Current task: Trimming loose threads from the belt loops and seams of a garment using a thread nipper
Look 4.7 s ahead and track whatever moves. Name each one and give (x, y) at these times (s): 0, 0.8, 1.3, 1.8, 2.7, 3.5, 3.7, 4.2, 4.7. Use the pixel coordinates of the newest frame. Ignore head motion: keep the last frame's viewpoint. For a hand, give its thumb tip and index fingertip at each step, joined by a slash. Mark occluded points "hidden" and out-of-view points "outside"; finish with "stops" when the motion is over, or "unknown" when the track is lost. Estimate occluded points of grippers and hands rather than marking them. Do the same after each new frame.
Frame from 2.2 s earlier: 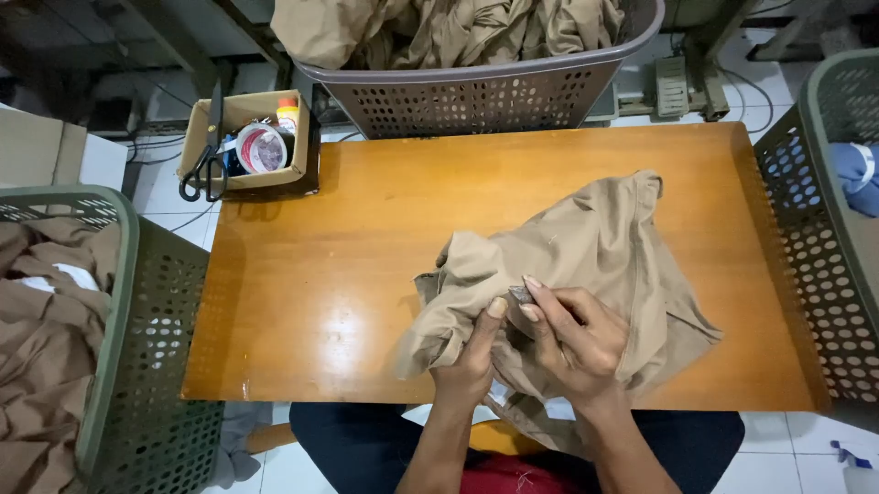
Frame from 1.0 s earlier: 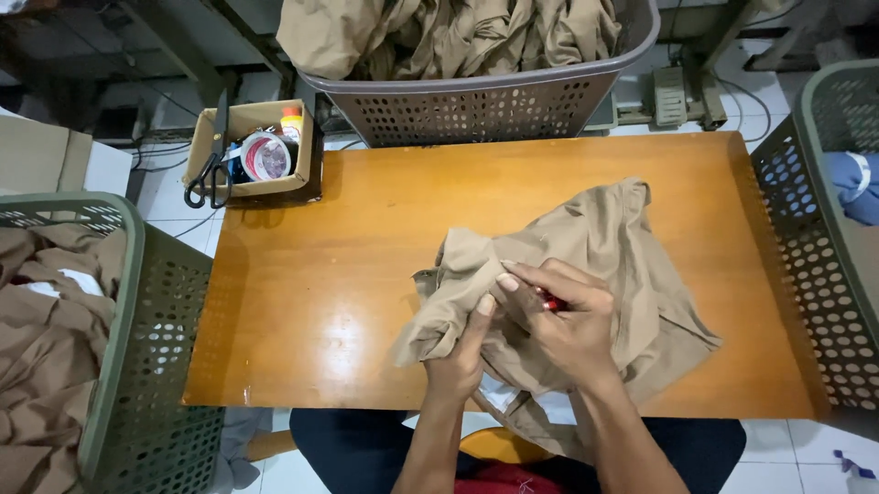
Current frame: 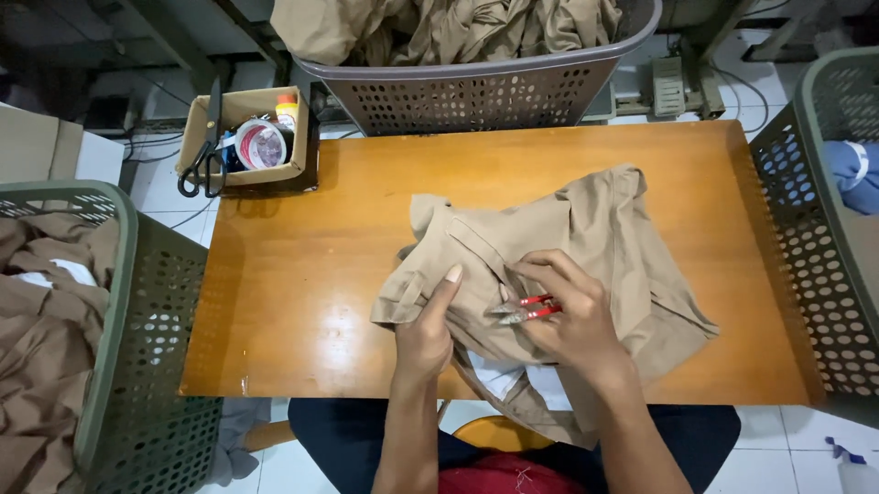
red-handled thread nipper: (527, 309) (522, 236) (505, 218) (520, 211) (514, 209) (478, 193) (476, 197) (477, 207) (480, 198)
left hand: (459, 267)/(441, 236) (434, 279)/(426, 298) (450, 262)/(435, 244) (450, 256)/(427, 238) (467, 276)/(443, 245) (462, 261)/(450, 258) (470, 248)/(435, 245) (462, 259)/(444, 245) (468, 268)/(453, 238)
right hand: (503, 296)/(509, 271) (520, 237)/(506, 228) (513, 229)/(505, 223) (517, 231)/(511, 229) (512, 216)/(507, 205) (474, 204)/(484, 191) (471, 211)/(474, 198) (483, 215)/(487, 209) (481, 210)/(482, 203)

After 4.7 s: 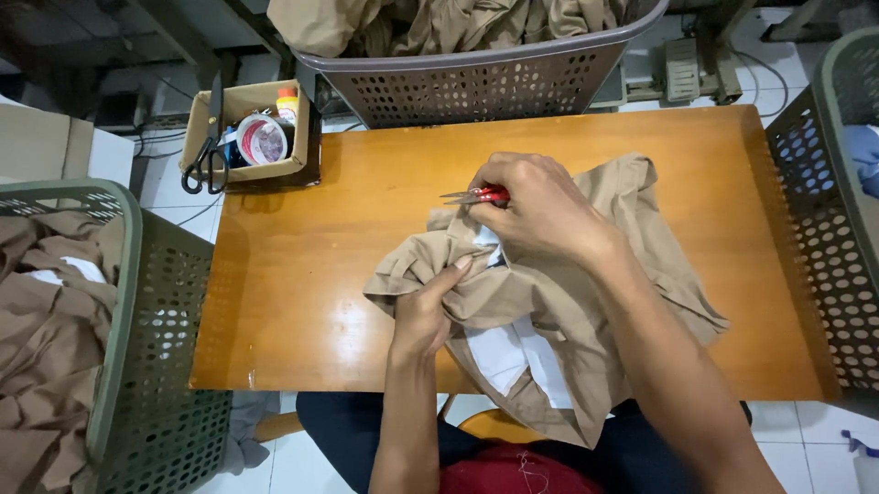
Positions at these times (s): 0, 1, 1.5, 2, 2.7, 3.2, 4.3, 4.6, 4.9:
red-handled thread nipper: (478, 196) (533, 280) (523, 292) (535, 267) (516, 261) (541, 245) (538, 245) (546, 247) (552, 282)
left hand: (468, 267)/(453, 236) (478, 272)/(498, 278) (492, 278)/(483, 254) (496, 256)/(493, 234) (486, 259)/(478, 249) (504, 247)/(501, 226) (494, 238)/(485, 223) (501, 241)/(494, 228) (482, 243)/(487, 242)
right hand: (479, 208)/(480, 201) (490, 267)/(498, 238) (508, 254)/(500, 252) (508, 240)/(502, 250) (496, 238)/(498, 244) (505, 232)/(500, 237) (502, 229)/(498, 233) (506, 235)/(508, 216) (520, 295)/(528, 261)

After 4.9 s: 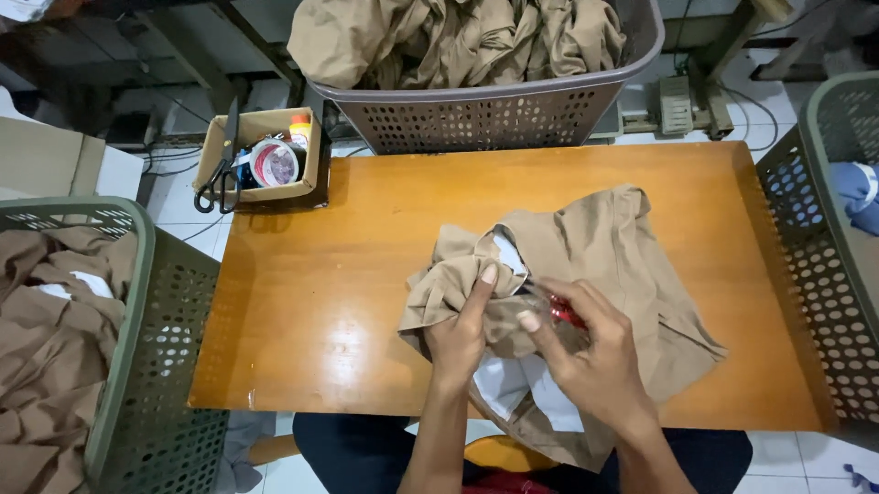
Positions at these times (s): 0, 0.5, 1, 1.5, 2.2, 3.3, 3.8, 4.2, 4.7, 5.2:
red-handled thread nipper: (556, 306) (529, 287) (523, 285) (523, 284) (522, 287) (527, 287) (535, 290) (553, 300) (574, 283) (577, 284)
left hand: (489, 266)/(493, 265) (495, 273)/(503, 263) (506, 275)/(510, 274) (509, 278)/(511, 268) (504, 280)/(507, 271) (504, 283)/(507, 273) (498, 284)/(502, 271) (497, 289)/(503, 271) (500, 288)/(502, 268) (529, 284)/(514, 256)
right hand: (525, 318)/(533, 285) (539, 298)/(531, 271) (530, 288)/(520, 275) (531, 287)/(525, 272) (528, 288)/(521, 273) (533, 289)/(526, 274) (540, 292)/(527, 275) (513, 301)/(502, 275) (523, 279)/(523, 272) (537, 261)/(538, 255)

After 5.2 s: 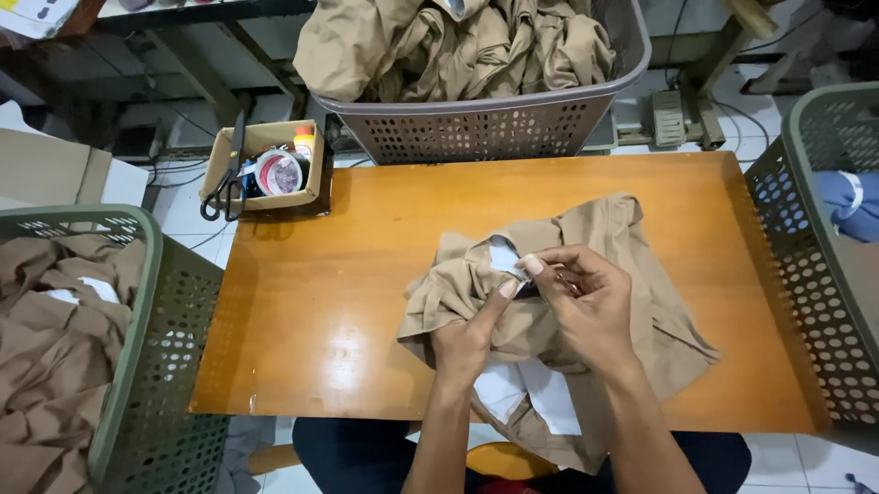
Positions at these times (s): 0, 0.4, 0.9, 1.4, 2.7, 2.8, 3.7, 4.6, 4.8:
red-handled thread nipper: (569, 283) (572, 286) (579, 271) (576, 287) (542, 289) (542, 290) (534, 286) stops
left hand: (524, 284)/(509, 258) (514, 284)/(505, 260) (524, 281)/(512, 261) (510, 279)/(487, 259) (519, 282)/(491, 255) (516, 278)/(486, 252) (511, 275)/(492, 255) stops
right hand: (531, 262)/(531, 255) (515, 275)/(527, 248) (523, 269)/(542, 257) (561, 287)/(549, 266) (541, 285)/(528, 271) (544, 291)/(531, 276) (543, 287)/(532, 271) stops

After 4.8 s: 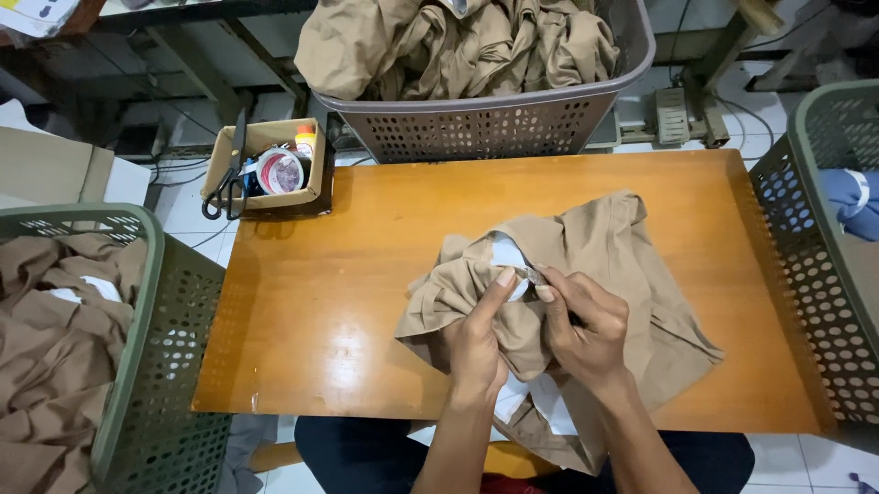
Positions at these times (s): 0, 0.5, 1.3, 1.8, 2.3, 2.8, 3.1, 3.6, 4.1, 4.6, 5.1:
red-handled thread nipper: (538, 280) (541, 280) (555, 291) (546, 286) (558, 288) (575, 292) (567, 277) (562, 273) (563, 275) (550, 297) (543, 292)
left hand: (516, 279)/(496, 259) (512, 284)/(496, 267) (509, 282)/(493, 263) (507, 284)/(493, 265) (518, 278)/(497, 259) (538, 289)/(528, 269) (536, 290)/(526, 269) (531, 278)/(518, 259) (519, 282)/(506, 266) (515, 278)/(521, 280) (519, 283)/(520, 269)
right hand: (546, 280)/(537, 266) (547, 279)/(536, 267) (542, 277)/(530, 266) (542, 278)/(528, 270) (553, 278)/(538, 270) (539, 292)/(533, 274) (538, 281)/(528, 278) (530, 271)/(525, 276) (521, 281)/(528, 254) (552, 304)/(551, 287) (553, 298)/(549, 280)

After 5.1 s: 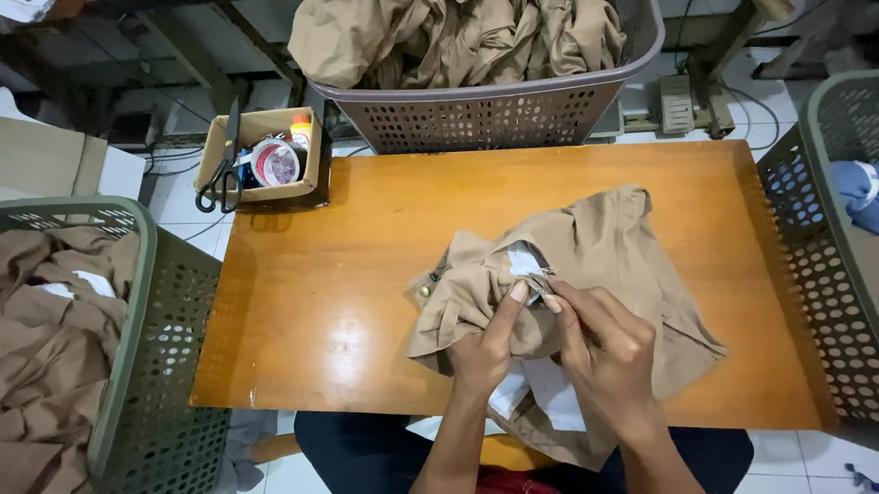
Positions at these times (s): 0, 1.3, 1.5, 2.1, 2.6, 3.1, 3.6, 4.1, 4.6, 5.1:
red-handled thread nipper: (547, 292) (577, 299) (581, 293) (582, 281) (592, 307) (576, 299) stops
left hand: (522, 283)/(523, 269) (524, 296)/(522, 278) (539, 299)/(529, 274) (538, 293)/(522, 267) (521, 287)/(513, 278) (537, 294)/(523, 273) (540, 298)/(524, 275) stops
right hand: (557, 299)/(553, 280) (539, 294)/(535, 286) (539, 284)/(536, 281) (542, 273)/(543, 274) (575, 306)/(563, 288) (562, 296)/(545, 284) stops

